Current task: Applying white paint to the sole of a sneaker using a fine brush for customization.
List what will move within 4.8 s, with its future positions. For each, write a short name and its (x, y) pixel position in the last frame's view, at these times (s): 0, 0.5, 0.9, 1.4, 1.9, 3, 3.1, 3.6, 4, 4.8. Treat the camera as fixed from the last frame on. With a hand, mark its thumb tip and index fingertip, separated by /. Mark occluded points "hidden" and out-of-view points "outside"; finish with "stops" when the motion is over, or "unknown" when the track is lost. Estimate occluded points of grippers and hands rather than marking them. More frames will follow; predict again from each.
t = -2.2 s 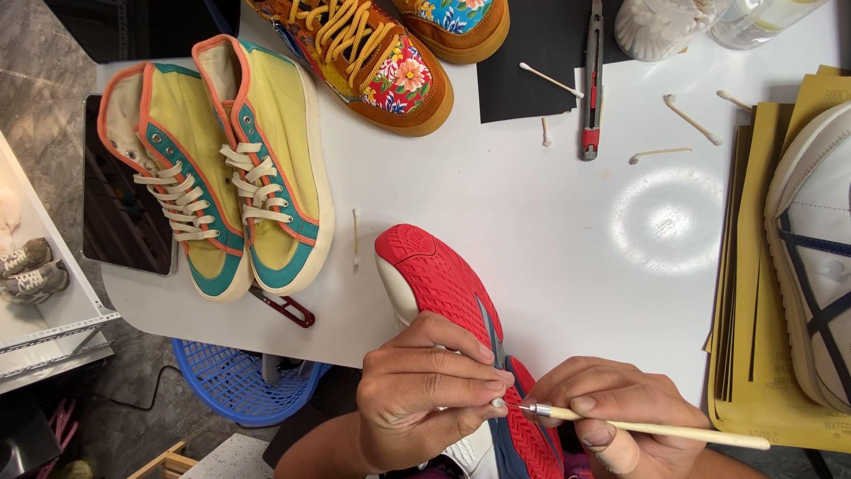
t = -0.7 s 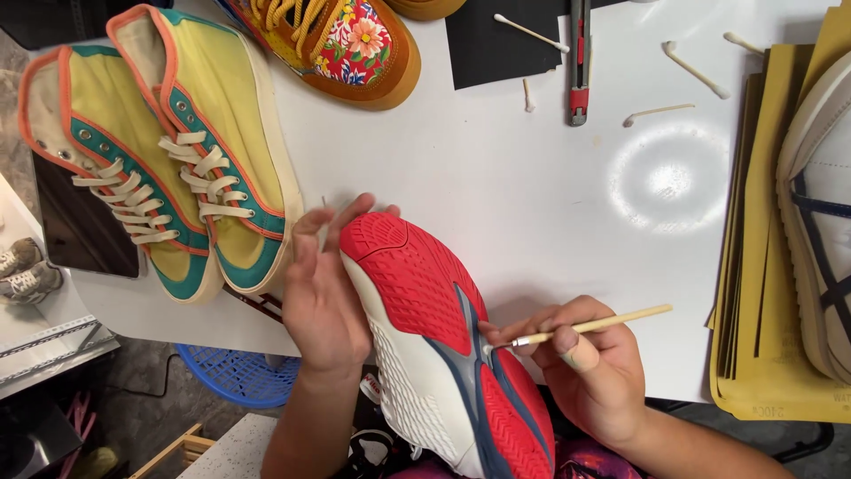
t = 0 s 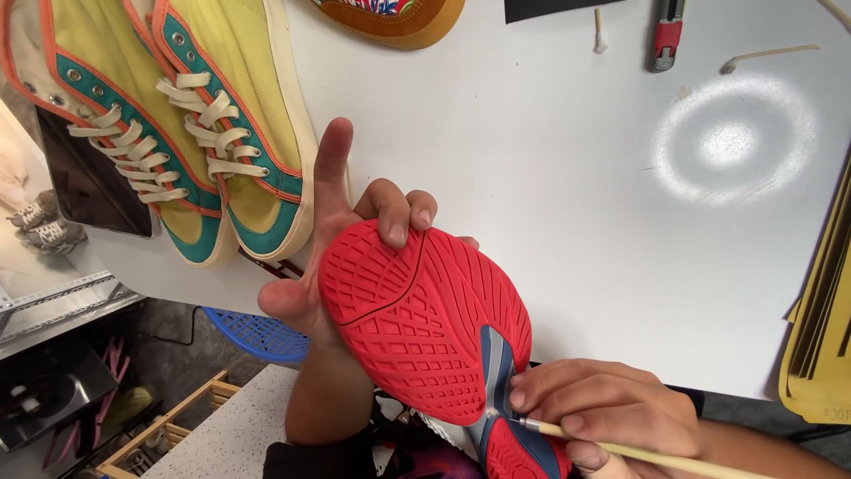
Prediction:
fine brush with wooden handle: (628, 452) (546, 445) (642, 424) (641, 417) (609, 439) (662, 413) (647, 418) (518, 448) (606, 350) (531, 444)
left hand: (258, 297)/(346, 142) (264, 305)/(350, 144) (258, 316)/(347, 139) (261, 319)/(346, 138) (262, 325)/(346, 143) (274, 332)/(349, 147) (270, 343)/(347, 142) (283, 343)/(350, 142) (294, 347)/(362, 138) (295, 346)/(361, 139)
right hand: (579, 438)/(573, 420) (540, 453)/(551, 433) (572, 420)/(557, 407) (573, 411)/(561, 399) (561, 411)/(568, 407) (601, 411)/(584, 394) (586, 417)/(570, 400) (528, 448)/(536, 435) (558, 389)/(552, 400) (538, 452)/(555, 438)

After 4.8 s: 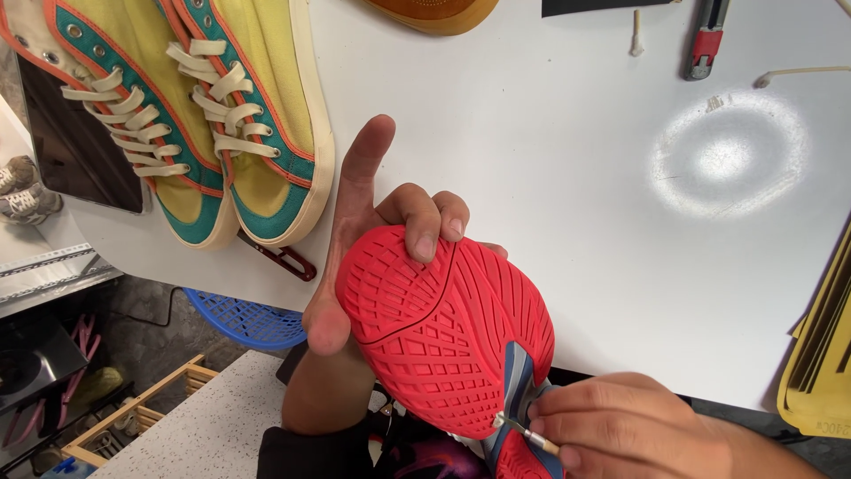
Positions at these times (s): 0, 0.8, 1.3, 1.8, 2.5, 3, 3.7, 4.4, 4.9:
white sneaker with red sole: (456, 357) (479, 354) (467, 356) (475, 355) (488, 357) (471, 360) (478, 364) (489, 358) (481, 361)
fine brush with wooden handle: (545, 446) (617, 331) (675, 453) (585, 446) (698, 329) (671, 469) (688, 465) (718, 414) (672, 470)
left hand: (316, 336)/(388, 126) (363, 329)/(430, 109) (332, 336)/(406, 117) (353, 334)/(417, 121) (342, 344)/(422, 111) (324, 350)/(405, 118) (351, 367)/(427, 120) (362, 342)/(437, 111) (357, 332)/(431, 108)
right hand: (551, 453)/(569, 440) (581, 376)/(598, 396) (591, 429)/(593, 419) (569, 436)/(585, 426) (618, 360)/(630, 394) (591, 456)/(593, 432) (564, 470)/(577, 448) (609, 411)/(631, 429) (587, 448)/(596, 433)

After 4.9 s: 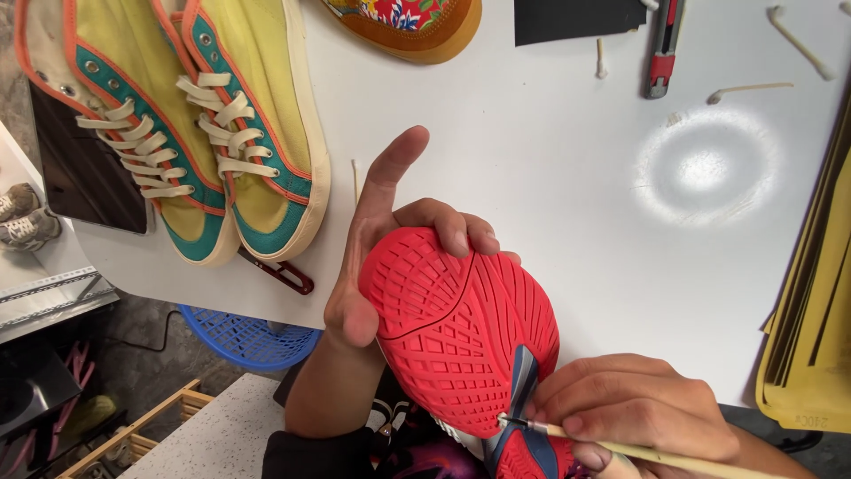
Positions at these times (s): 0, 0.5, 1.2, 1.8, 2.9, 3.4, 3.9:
white sneaker with red sole: (468, 358) (464, 380) (462, 386) (471, 379) (473, 388) stops
fine brush with wooden handle: (645, 454) (578, 470) outside (655, 359) outside outside (678, 475)
left hand: (354, 330)/(418, 133) (368, 338)/(436, 140) (385, 346)/(436, 137) (374, 344)/(442, 135) (389, 355)/(448, 142) (398, 347)/(449, 139) (392, 339)/(446, 137)
right hand: (568, 438)/(576, 425) (557, 472)/(574, 448) (540, 467)/(564, 459) (597, 380)/(602, 403) (553, 458)/(568, 447) (565, 459)/(570, 441) (580, 457)/(584, 442)

